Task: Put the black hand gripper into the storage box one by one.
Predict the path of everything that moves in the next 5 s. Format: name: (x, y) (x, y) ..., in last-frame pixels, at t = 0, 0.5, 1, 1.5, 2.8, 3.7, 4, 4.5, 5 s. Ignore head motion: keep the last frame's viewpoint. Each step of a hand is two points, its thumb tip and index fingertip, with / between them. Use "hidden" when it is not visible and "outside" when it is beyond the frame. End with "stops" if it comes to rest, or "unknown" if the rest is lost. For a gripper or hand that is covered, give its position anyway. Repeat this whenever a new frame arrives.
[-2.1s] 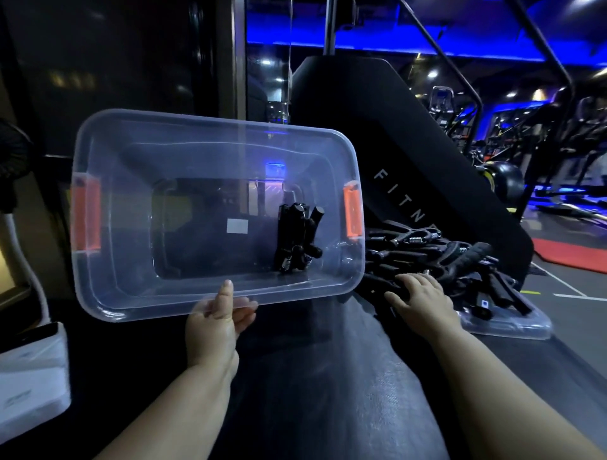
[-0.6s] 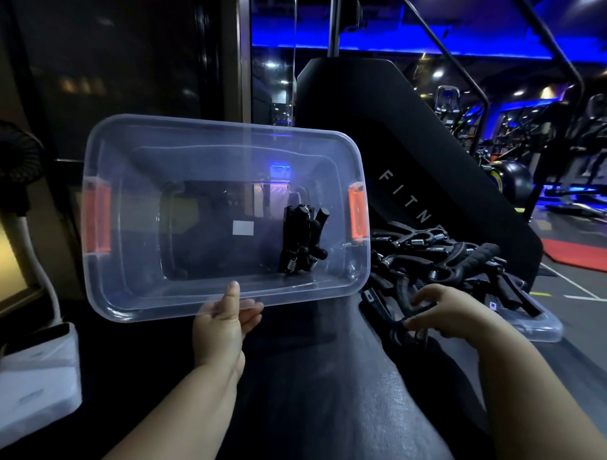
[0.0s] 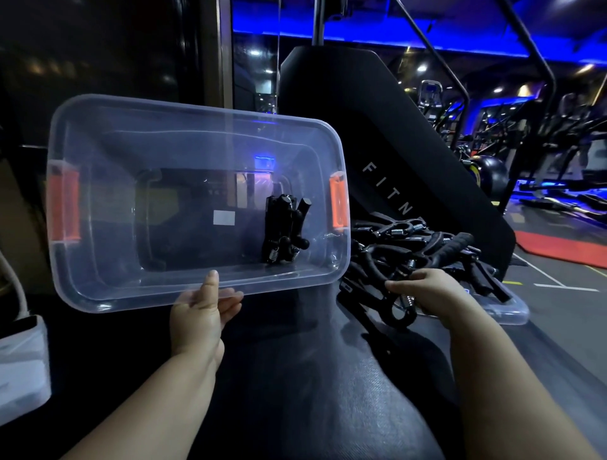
black hand gripper: (384, 293) (386, 276) (390, 272) (390, 268) (260, 238) (257, 234) stops
left hand: (212, 270)/(217, 284) (212, 268)/(217, 282) (212, 269)/(217, 282) (211, 269)/(219, 283) (216, 289)/(223, 300) (207, 295)/(218, 309) (208, 295)/(225, 310) (208, 294)/(224, 304) (208, 292)/(226, 303)
right hand: (383, 286)/(403, 291) (408, 269)/(403, 252) (377, 252)/(384, 252) (395, 259)/(406, 221) (271, 229)/(264, 194) (267, 222)/(275, 212) (263, 227)/(281, 212) (262, 224)/(280, 202) (262, 220)/(279, 201)

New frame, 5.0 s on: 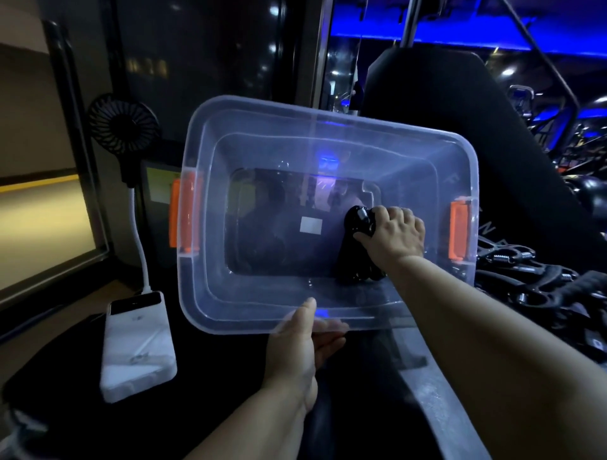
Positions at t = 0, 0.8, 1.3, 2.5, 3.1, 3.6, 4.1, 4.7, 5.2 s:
black hand gripper: (561, 294) (561, 294) (561, 294) (572, 304) (568, 313) (520, 330) (523, 337) (506, 354) (508, 351)
left hand: (315, 300)/(329, 313) (323, 299)/(321, 309) (332, 302)/(316, 313) (328, 302)/(316, 314) stops
right hand: (356, 229)/(375, 210) (454, 249)/(463, 236) (523, 306)/(538, 299) (551, 320)/(579, 312) (598, 302)/outside (525, 297)/(538, 319) (526, 299)/(518, 324) (500, 363)/(520, 320) (498, 364)/(554, 303)

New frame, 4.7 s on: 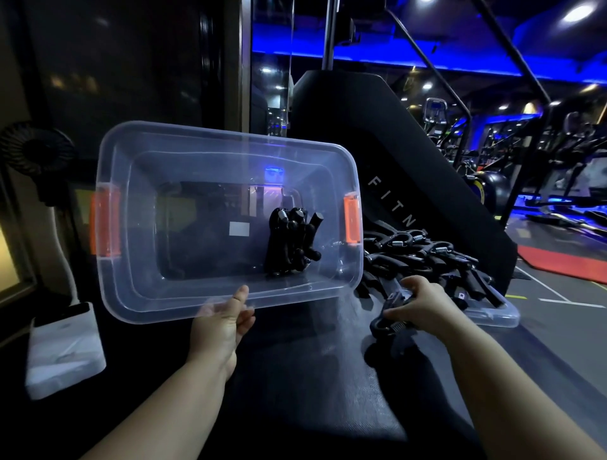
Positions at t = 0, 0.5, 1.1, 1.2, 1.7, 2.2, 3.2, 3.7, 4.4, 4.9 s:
black hand gripper: (394, 311) (393, 308) (363, 250) (346, 242) (291, 239) (280, 243) (273, 242) (270, 244) stops
left hand: (246, 286)/(236, 297) (247, 287)/(238, 299) (222, 282)/(235, 298) (215, 282)/(233, 301) (218, 283)/(228, 292) (220, 290)/(231, 302) (204, 294)/(226, 311) (207, 294)/(224, 310) (205, 295)/(206, 308) (202, 294)/(205, 308)
right hand: (383, 316)/(401, 283) (382, 317)/(420, 266) (353, 264)/(397, 207) (335, 256)/(369, 204) (288, 253)/(289, 237) (280, 254)/(285, 244) (264, 256)/(285, 252) (276, 239)/(298, 251) (393, 255)/(395, 277) (366, 276)/(377, 277)

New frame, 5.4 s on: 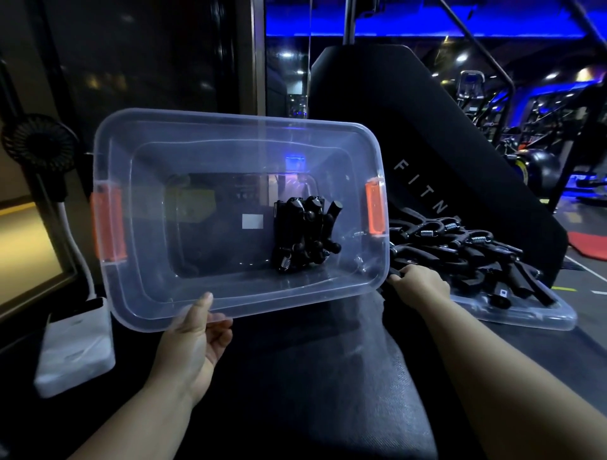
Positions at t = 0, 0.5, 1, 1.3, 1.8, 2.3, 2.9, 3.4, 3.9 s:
black hand gripper: (398, 279) (400, 292) (410, 309) (407, 309) (407, 307) (417, 290) (406, 279) (305, 228) (276, 234)
right hand: (395, 275)/(399, 282) (412, 293)/(420, 305) (432, 324)/(437, 331) (414, 317)/(435, 328) (376, 319)/(397, 297) (400, 291)/(412, 282) (406, 262)/(405, 257) (311, 210)/(311, 223) (280, 224)/(278, 233)

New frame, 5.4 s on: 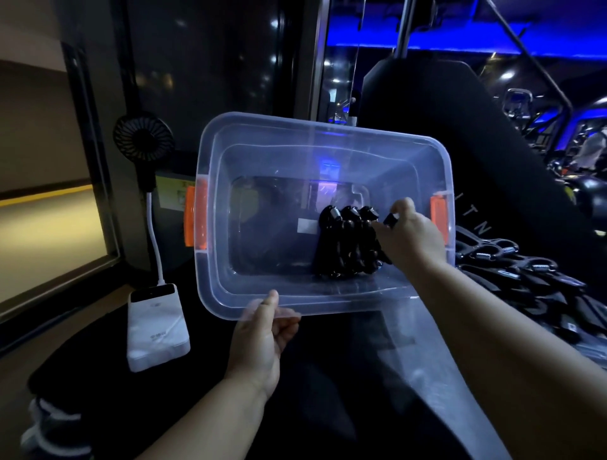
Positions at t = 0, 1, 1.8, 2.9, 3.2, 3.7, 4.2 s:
black hand gripper: (502, 287) (502, 287) (493, 292) (486, 337) (475, 333) (489, 355) (512, 358)
right hand: (380, 218)/(395, 213) (478, 286)/(487, 279) (490, 296)/(496, 286) (464, 336)/(494, 331) (455, 333)/(468, 317) (466, 371)/(515, 367) (520, 383)/(521, 316)

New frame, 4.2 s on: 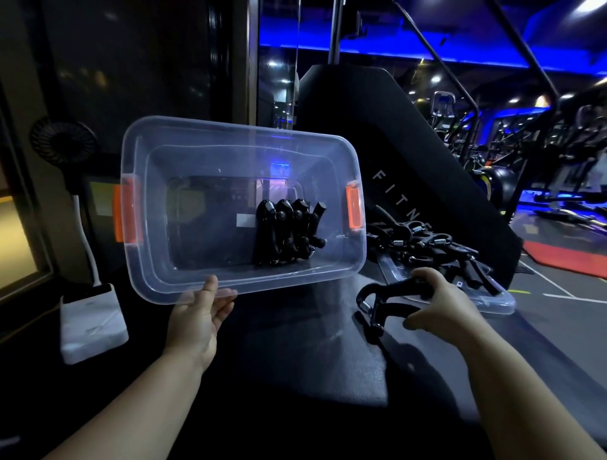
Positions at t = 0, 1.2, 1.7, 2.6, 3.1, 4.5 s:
black hand gripper: (391, 303) (363, 296) (286, 224) (257, 236) (255, 233) (259, 237)
right hand: (409, 326)/(411, 275) (365, 301)/(368, 299) (292, 231)/(293, 230) (263, 240)/(267, 234) (260, 241)/(266, 235) (380, 252)/(391, 266)

